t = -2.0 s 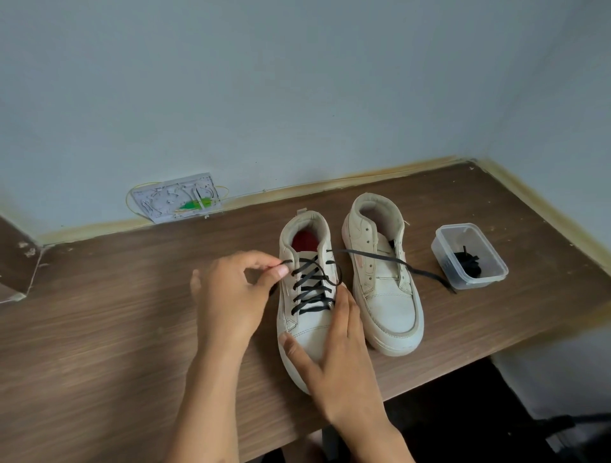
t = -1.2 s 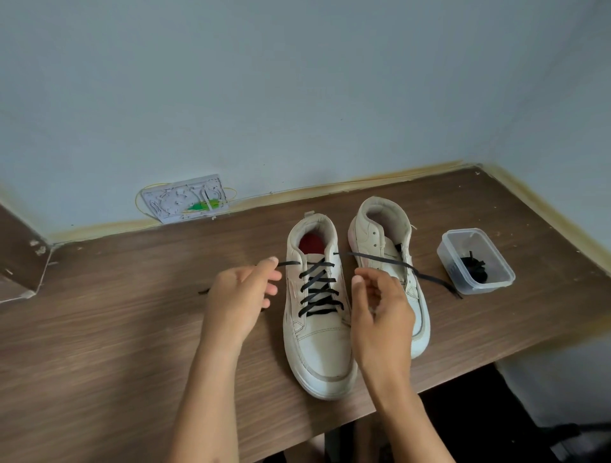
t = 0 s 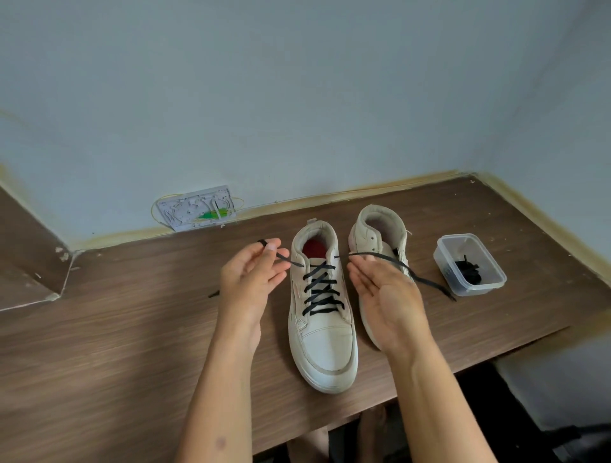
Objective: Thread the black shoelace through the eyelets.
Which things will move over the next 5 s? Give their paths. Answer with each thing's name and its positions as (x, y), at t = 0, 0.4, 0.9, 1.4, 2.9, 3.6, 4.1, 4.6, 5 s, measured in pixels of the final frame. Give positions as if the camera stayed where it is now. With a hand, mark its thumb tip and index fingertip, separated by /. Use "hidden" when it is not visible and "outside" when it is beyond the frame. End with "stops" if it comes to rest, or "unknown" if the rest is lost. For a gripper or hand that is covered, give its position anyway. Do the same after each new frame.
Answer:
left hand: (273, 244)/(281, 241) (267, 272)/(274, 265) (307, 282)/(299, 269) (323, 319)/(300, 301) (316, 302)/(313, 300) (307, 317)/(309, 318) (313, 303)/(324, 297) (317, 304)/(327, 298) (314, 300)/(311, 295)
right hand: (365, 259)/(356, 253) (361, 272)/(357, 263) (343, 279)/(339, 270) (336, 310)/(344, 300) (334, 293)/(336, 292) (336, 307)/(334, 306) (329, 303)/(320, 291) (339, 299)/(331, 294) (333, 294)/(333, 287)

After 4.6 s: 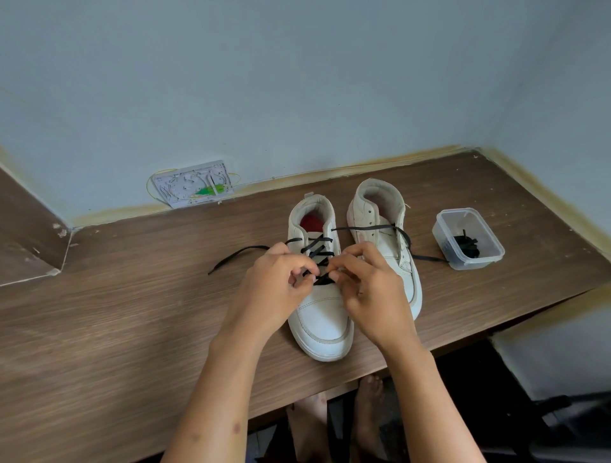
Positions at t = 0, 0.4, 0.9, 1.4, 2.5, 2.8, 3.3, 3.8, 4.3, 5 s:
left hand: (314, 277)/(324, 271) (311, 273)/(308, 268) (291, 266)/(293, 269) (294, 266)/(297, 273) (295, 257)/(300, 285) (309, 265)/(308, 258) (306, 264)/(309, 260) (285, 253)/(293, 258) (285, 253)/(288, 259) (286, 257)/(290, 251)
right hand: (336, 272)/(327, 267) (330, 267)/(330, 260) (346, 257)/(341, 261) (345, 264)/(343, 267) (340, 258)/(340, 288) (338, 249)/(334, 241) (321, 264)/(323, 253) (341, 251)/(336, 255) (344, 251)/(339, 251) (338, 260)/(337, 259)

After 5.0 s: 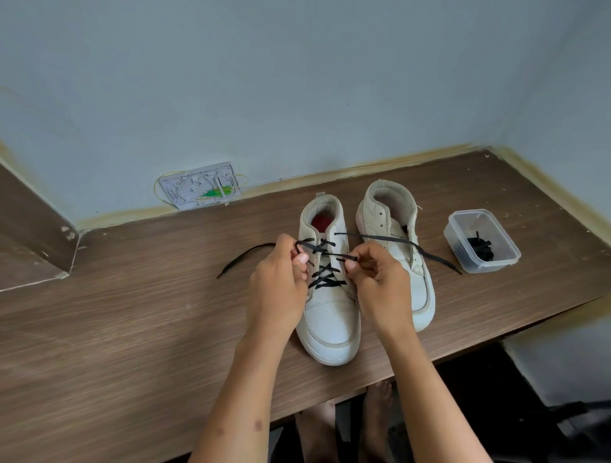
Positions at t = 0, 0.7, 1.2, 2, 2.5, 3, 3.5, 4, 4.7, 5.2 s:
left hand: (295, 260)/(300, 254) (310, 255)/(305, 264) (300, 265)/(310, 259) (310, 251)/(317, 250) (319, 254)/(312, 248) (298, 253)/(301, 243) (302, 257)/(310, 250) (282, 254)/(294, 240) (242, 239)/(246, 228) (310, 234)/(313, 231)
right hand: (348, 263)/(347, 262) (347, 267)/(346, 262) (351, 262)/(349, 256) (342, 245)/(335, 241) (338, 246)/(354, 237) (363, 239)/(391, 230) (343, 239)/(346, 251) (353, 245)/(372, 232) (420, 231)/(420, 224) (358, 242)/(350, 229)

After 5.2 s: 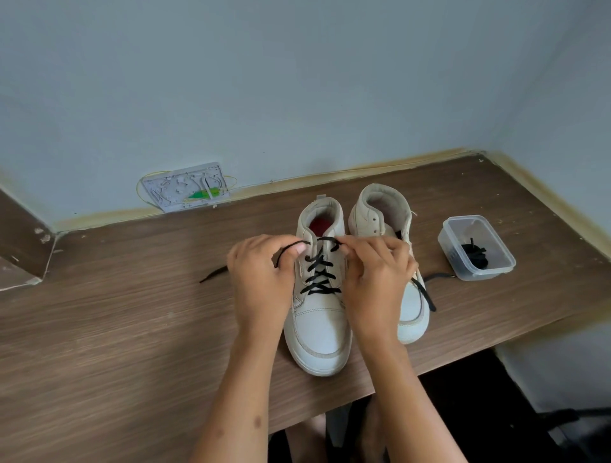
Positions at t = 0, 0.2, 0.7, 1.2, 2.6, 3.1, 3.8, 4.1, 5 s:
long black shoelace: (320, 263) (322, 264) (322, 265) (322, 265) hidden hidden (329, 260) (328, 276) (328, 270)
left hand: (300, 240)/(303, 237) (281, 237)/(284, 230) (306, 238)/(309, 241) (289, 233)/(300, 248) unknown
right hand: (351, 249)/(342, 236) (373, 249)/(363, 236) (344, 246)/(341, 242) (350, 245)/(346, 246) unknown

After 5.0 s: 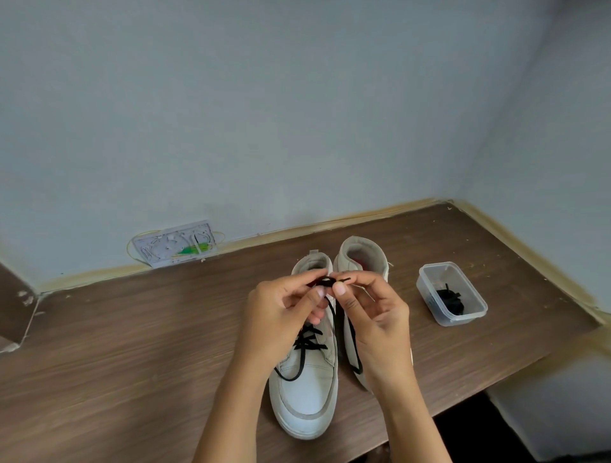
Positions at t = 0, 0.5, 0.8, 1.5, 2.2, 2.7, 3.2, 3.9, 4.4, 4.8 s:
long black shoelace: (311, 327) (309, 308) (309, 308) (308, 310) (307, 314) (305, 312) (303, 316) (306, 315) (305, 315) (305, 301)
left hand: (321, 290)/(330, 268) (245, 271)/(235, 258) (221, 286)/(213, 264) (235, 276)/(248, 268) (294, 299)/(298, 282) (280, 293)/(287, 288) (287, 290)/(305, 285) (272, 293)/(280, 292) (286, 286)/(300, 292) (307, 212)/(327, 216)
right hand: (338, 287)/(337, 277) (388, 279)/(389, 278) (418, 290)/(437, 289) (354, 295)/(349, 283) (327, 296)/(324, 288) (358, 286)/(355, 283) (306, 310)/(301, 281) (335, 294)/(333, 295) (342, 279)/(336, 298) (317, 231)/(301, 245)

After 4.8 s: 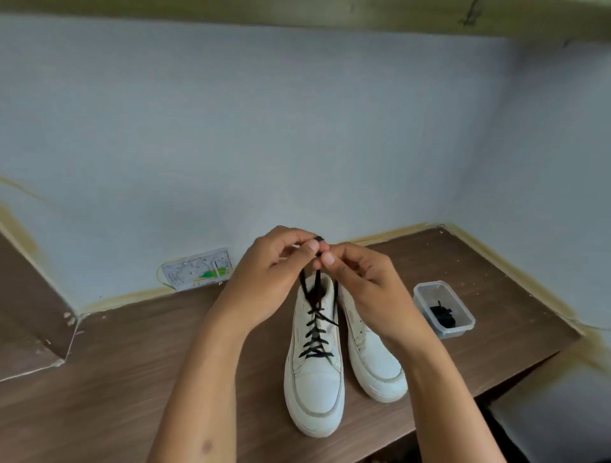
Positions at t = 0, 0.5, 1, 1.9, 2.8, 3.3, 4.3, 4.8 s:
white sneaker with black lace: (315, 355) (315, 355) (315, 355) (315, 355) (316, 354) (317, 362) (317, 358) (266, 340)
long black shoelace: (316, 310) (317, 305) (314, 305) (316, 317) (316, 322) (317, 331) stops
left hand: (316, 240)/(332, 243) (269, 153)/(315, 178) (308, 246)/(320, 247) (312, 282)/(319, 283) (309, 285)/(312, 284) (322, 309)/(311, 284) (313, 339)/(295, 315) (257, 325)/(251, 315)
right hand: (324, 255)/(312, 266) (330, 207)/(316, 210) (341, 242)/(336, 243) (323, 283)/(323, 280) (317, 288)/(311, 278) (310, 284)/(311, 282) (330, 341)/(327, 332) (276, 332)/(276, 316)

